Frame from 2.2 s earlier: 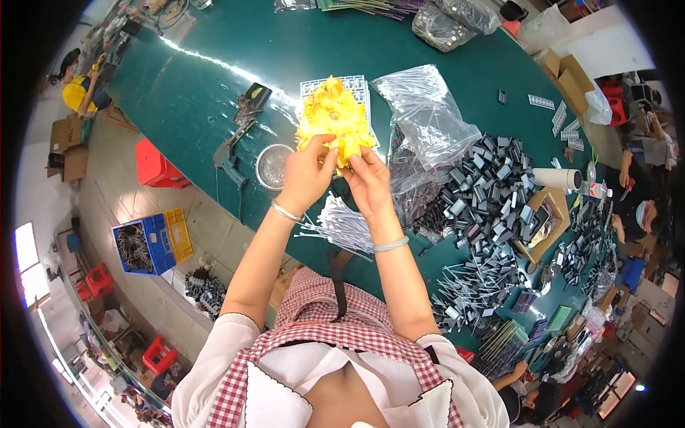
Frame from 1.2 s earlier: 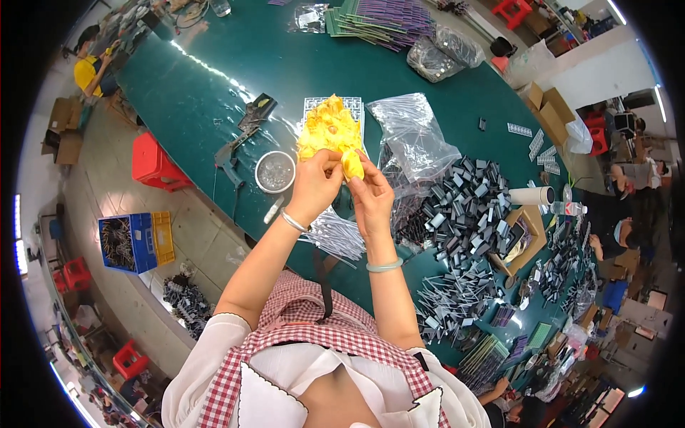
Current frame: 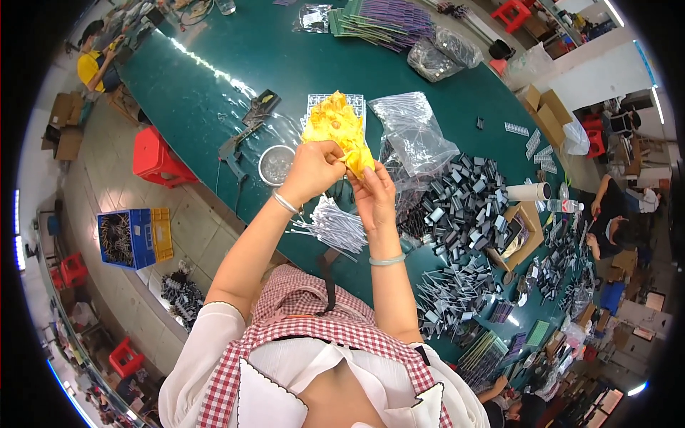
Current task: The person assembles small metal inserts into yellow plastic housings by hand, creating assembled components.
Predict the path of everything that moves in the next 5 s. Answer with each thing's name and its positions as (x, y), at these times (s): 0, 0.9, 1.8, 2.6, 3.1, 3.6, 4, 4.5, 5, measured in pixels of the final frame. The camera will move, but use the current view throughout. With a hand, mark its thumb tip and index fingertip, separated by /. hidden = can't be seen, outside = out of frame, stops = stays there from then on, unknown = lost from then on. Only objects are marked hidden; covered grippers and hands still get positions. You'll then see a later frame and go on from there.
large yellow jackfruit chunk: (335, 124) (339, 132) (338, 125) (338, 125) (338, 125) (334, 140) (337, 146) (361, 152) (289, 51)
yellow jackfruit pod: (361, 162) (378, 148) (374, 150) (355, 153) (398, 172) (386, 179) (383, 175) (430, 196) (426, 167)
yellow jackfruit pod: (351, 159) (362, 146) (361, 151) (346, 149) (385, 172) (375, 179) (373, 174) (418, 196) (414, 165)
left hand: (337, 160)/(337, 153) (338, 119)/(337, 117) (349, 149)/(344, 149) (340, 142)/(340, 139) (351, 166)/(353, 170) (325, 122)/(319, 107) (330, 124)/(324, 121) (352, 159)/(342, 138) (277, 43)/(275, 34)
right hand: (368, 169)/(368, 157) (381, 157)/(376, 141) (378, 154)/(373, 143) (359, 155)/(355, 145) (398, 181)/(392, 166) (385, 185)/(382, 175) (383, 181)/(382, 170) (427, 204)/(428, 189) (424, 175)/(425, 159)

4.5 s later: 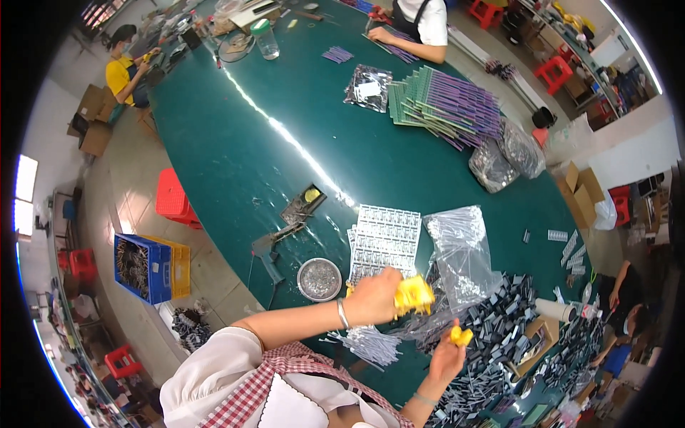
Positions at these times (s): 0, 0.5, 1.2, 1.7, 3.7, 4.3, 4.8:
large yellow jackfruit chunk: (412, 295) (350, 175) (292, 69) (289, 76) stops
yellow jackfruit pod: (467, 337) (472, 323) (458, 262) (455, 261) (392, 421) outside outside
yellow jackfruit pod: (456, 335) (461, 319) (448, 260) (444, 258) (389, 414) (365, 423) (370, 424)
left hand: (403, 306)/(396, 280) (337, 167)/(333, 145) (282, 55)/(279, 50) (258, 60)/(249, 60) (362, 276)/(359, 272) (382, 295)/(381, 289) (397, 294)/(397, 291)
right hand: (463, 346)/(466, 328) (468, 333)/(472, 311) (459, 272)/(456, 255) (454, 269)/(454, 254) (390, 426)/(398, 412) outside/(374, 422) outside/(379, 423)

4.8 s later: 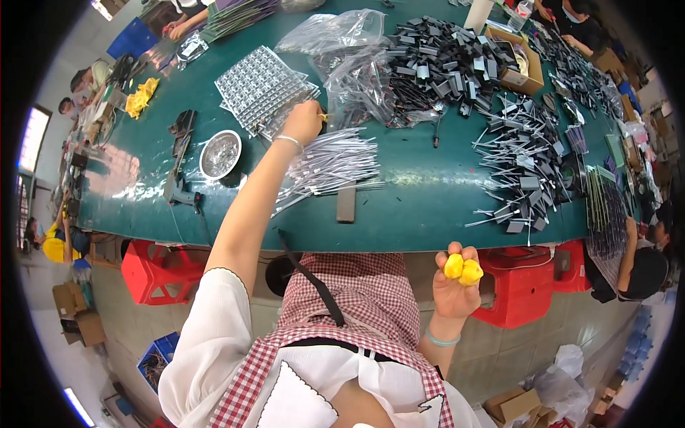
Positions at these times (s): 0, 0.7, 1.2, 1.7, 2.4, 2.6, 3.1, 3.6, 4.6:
yellow jackfruit pod: (471, 273) (351, 278) (413, 274) (425, 249) (272, 315) (269, 324) (313, 317) (364, 286) (326, 284)
yellow jackfruit pod: (454, 266) (333, 278) (394, 271) (406, 248) (266, 316) (262, 325) (300, 316) (349, 284) (316, 287)
small yellow jackfruit scrap: (323, 117) (168, 273) hidden hidden hidden hidden hidden hidden hidden
small yellow jackfruit scrap: hidden (264, 157) (301, 120) (227, 197) (182, 259) (175, 269) hidden hidden hidden
left hand: (320, 116)/(319, 116) (172, 268)/(174, 266) (314, 118)/(311, 113) (311, 114)/(311, 113) (224, 305)/(226, 302) (187, 261)/(184, 254) (161, 215)/(154, 208) (320, 120)/(317, 117) (230, 313)/(233, 317)
right hand: (472, 287)/(466, 252) (366, 293)/(341, 261) (416, 289)/(404, 257) (428, 261)/(415, 234) (277, 326)/(266, 302) (276, 335)/(267, 313) (318, 329)/(312, 304) (368, 296)/(359, 275) (332, 297)/(319, 274)

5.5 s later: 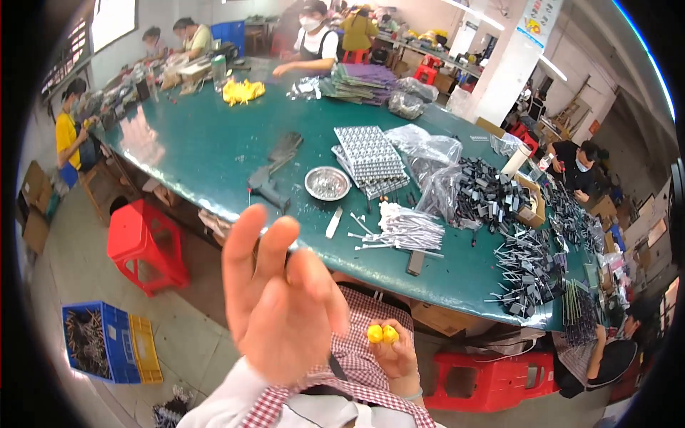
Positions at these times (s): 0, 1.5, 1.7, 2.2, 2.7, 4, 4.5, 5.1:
yellow jackfruit pod: (390, 335) (513, 236) (511, 227) (495, 201) (498, 221) (454, 209) (460, 208) (456, 189)
yellow jackfruit pod: (375, 334) (504, 225) (499, 217) (472, 182) (441, 164) (429, 206) (421, 205) (418, 204)
left hand: (274, 287)/(258, 211) (499, 237)/(509, 208) (497, 227)/(505, 208) (467, 176)/(470, 177) (432, 156)/(442, 154) (424, 200)/(432, 204) (414, 199)/(423, 202) (412, 200)/(420, 198)
right hand: (397, 345)/(384, 325) (516, 243)/(516, 224) (513, 234)/(510, 217) (494, 209)/(497, 197) (511, 235)/(492, 212) (484, 211)/(446, 206) (484, 218)/(452, 201) (471, 187)/(449, 171)

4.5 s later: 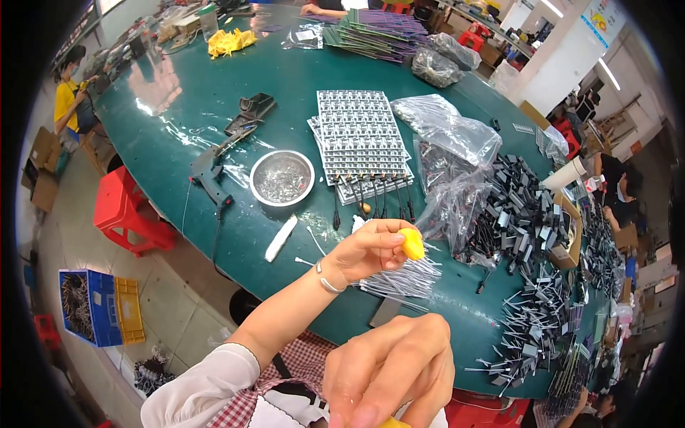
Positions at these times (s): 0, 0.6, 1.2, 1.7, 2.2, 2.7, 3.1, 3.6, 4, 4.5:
yellow jackfruit pod: (394, 424) (449, 310) (493, 245) (499, 257) (488, 426) outside outside outside outside (573, 300)
yellow jackfruit pod: (411, 244) (408, 237) (404, 241) (403, 239) (388, 230) (382, 225) (381, 223) (389, 227) (386, 232) (392, 232)
brown jackfruit seed: hidden hidden (492, 248) (496, 262) hidden hidden hidden hidden hidden (575, 306)
left hand: (399, 236)/(418, 236) (399, 232)/(415, 226) (394, 231)/(410, 230) (392, 229)/(408, 229) (375, 219)/(392, 219) (377, 215)/(392, 218) (376, 213)/(391, 216) (380, 216)/(396, 219) stops
right hand: outside/(372, 419) (484, 316)/(456, 250) (517, 264)/(493, 217) (524, 279)/(507, 228) (506, 420)/(499, 395) outside outside outside outside (578, 312)/(586, 278)

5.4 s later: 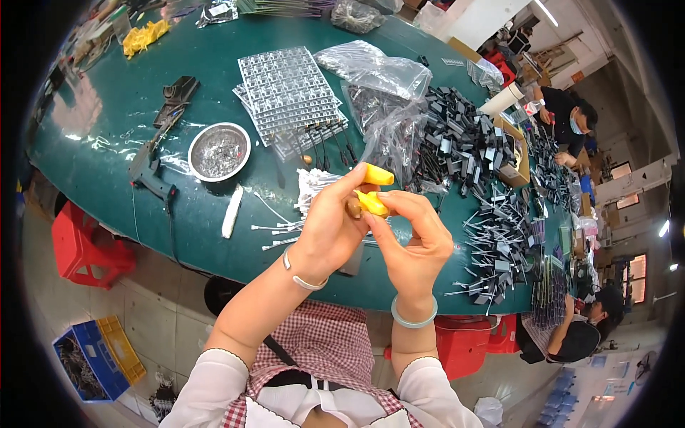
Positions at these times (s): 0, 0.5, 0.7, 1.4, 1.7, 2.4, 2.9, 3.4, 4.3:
yellow jackfruit pod: (371, 203) (450, 188) (457, 174) (497, 297) (485, 310) (547, 420) outside outside outside
yellow jackfruit pod: (377, 174) (390, 179) (382, 183) (376, 188) (379, 190) (243, 199) (287, 338) (302, 346) (306, 359)
left hand: (358, 164)/(382, 175) (378, 169)/(395, 181) (372, 174)/(391, 183) (365, 176)/(382, 188) (369, 176)/(385, 189) (237, 179)/(272, 174) (276, 320)/(290, 337) (299, 330)/(308, 348) (308, 344)/(314, 353)
right hand: (374, 216)/(386, 195) (460, 200)/(443, 164) (477, 183)/(452, 154) (512, 298)/(485, 265) (505, 308)/(476, 275) (548, 412)/(554, 412) outside outside outside

